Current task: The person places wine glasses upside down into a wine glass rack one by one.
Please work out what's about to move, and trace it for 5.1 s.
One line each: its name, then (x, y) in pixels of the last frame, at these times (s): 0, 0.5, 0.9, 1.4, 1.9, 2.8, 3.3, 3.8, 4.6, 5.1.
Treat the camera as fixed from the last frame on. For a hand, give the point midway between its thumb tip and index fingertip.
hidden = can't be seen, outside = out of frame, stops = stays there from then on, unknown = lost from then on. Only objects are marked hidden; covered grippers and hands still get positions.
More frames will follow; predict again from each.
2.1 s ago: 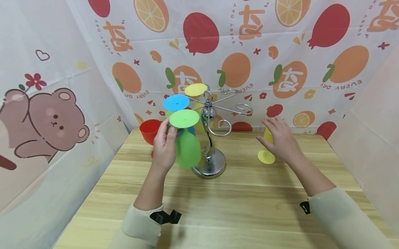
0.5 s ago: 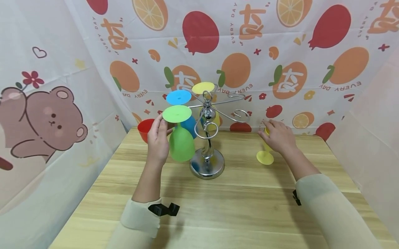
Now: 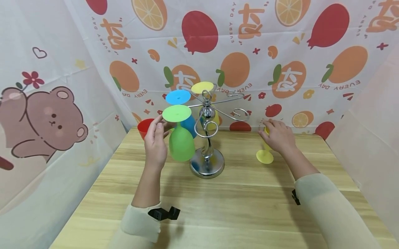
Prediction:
yellow plastic wine glass: (266, 144) (266, 142) (271, 143) (263, 144) (258, 143) (251, 150) (247, 149) (244, 146) (230, 149) (224, 150)
left hand: (152, 118) (143, 129) (156, 131) (170, 133) (171, 132) (171, 136) (168, 135) (163, 141) (214, 160) (206, 155)
right hand: (251, 126) (254, 130) (260, 135) (263, 133) (265, 131) (264, 136) (260, 137) (255, 137) (240, 142) (230, 148)

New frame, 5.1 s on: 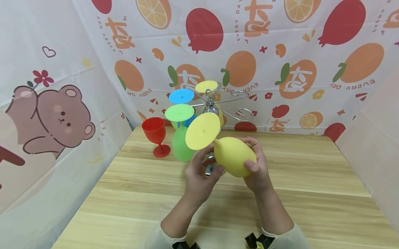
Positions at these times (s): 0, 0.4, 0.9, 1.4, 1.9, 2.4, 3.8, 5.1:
yellow plastic wine glass: (227, 151) (226, 153) (227, 154) (227, 148) (226, 145) (224, 144) (217, 145) (213, 149)
left hand: (208, 156) (208, 155) (209, 154) (211, 152) (209, 149) (207, 147) (200, 144) (200, 148)
right hand: (233, 149) (227, 154) (224, 157) (224, 152) (222, 150) (220, 149) (214, 149) (210, 156)

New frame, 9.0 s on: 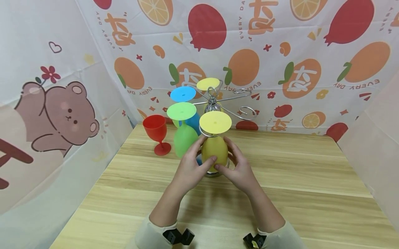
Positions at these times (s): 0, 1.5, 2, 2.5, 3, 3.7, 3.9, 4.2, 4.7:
yellow plastic wine glass: (215, 146) (216, 148) (215, 148) (215, 149) (216, 149) (218, 152) (217, 152) (215, 152) (209, 152)
right hand: (209, 151) (210, 154) (210, 154) (210, 155) (210, 154) (212, 154) (211, 155) (212, 153) (217, 140)

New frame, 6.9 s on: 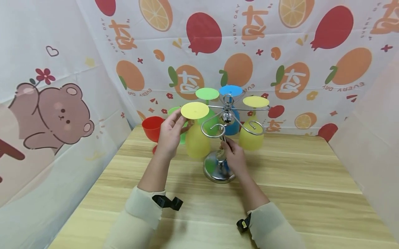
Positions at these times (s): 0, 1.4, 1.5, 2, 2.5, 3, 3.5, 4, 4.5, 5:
red plastic wine glass: (153, 131) (153, 131) (153, 131) (153, 131) (153, 131) (168, 132) (169, 133) (173, 152) (180, 155) (186, 148)
chrome wine glass rack: (224, 136) (224, 135) (224, 135) (225, 135) (227, 135) (228, 134) (229, 135) (231, 139) (229, 137) (228, 132)
left hand: (177, 110) (177, 106) (177, 106) (166, 103) (154, 113) (153, 120) (152, 122) (152, 129) (149, 130) (153, 136)

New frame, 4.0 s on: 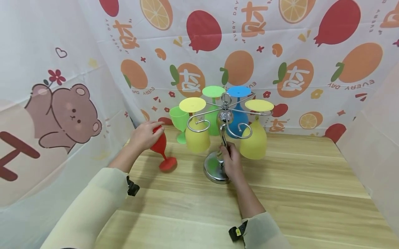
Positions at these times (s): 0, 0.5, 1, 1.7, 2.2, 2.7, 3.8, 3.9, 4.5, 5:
red plastic wine glass: (160, 145) (157, 146) (160, 138) (159, 137) (154, 131) (159, 128) (177, 142) (176, 142) (178, 137) (181, 137)
chrome wine glass rack: (223, 136) (219, 133) (216, 127) (207, 125) (203, 116) stops
left hand: (153, 126) (149, 127) (152, 132) (160, 134) (162, 133) (164, 133) (170, 137) (170, 137) (172, 138) (175, 141)
right hand: (212, 145) (212, 142) (214, 138) (210, 139) (207, 142) (204, 150) (192, 154) (192, 154) (194, 149) (197, 149)

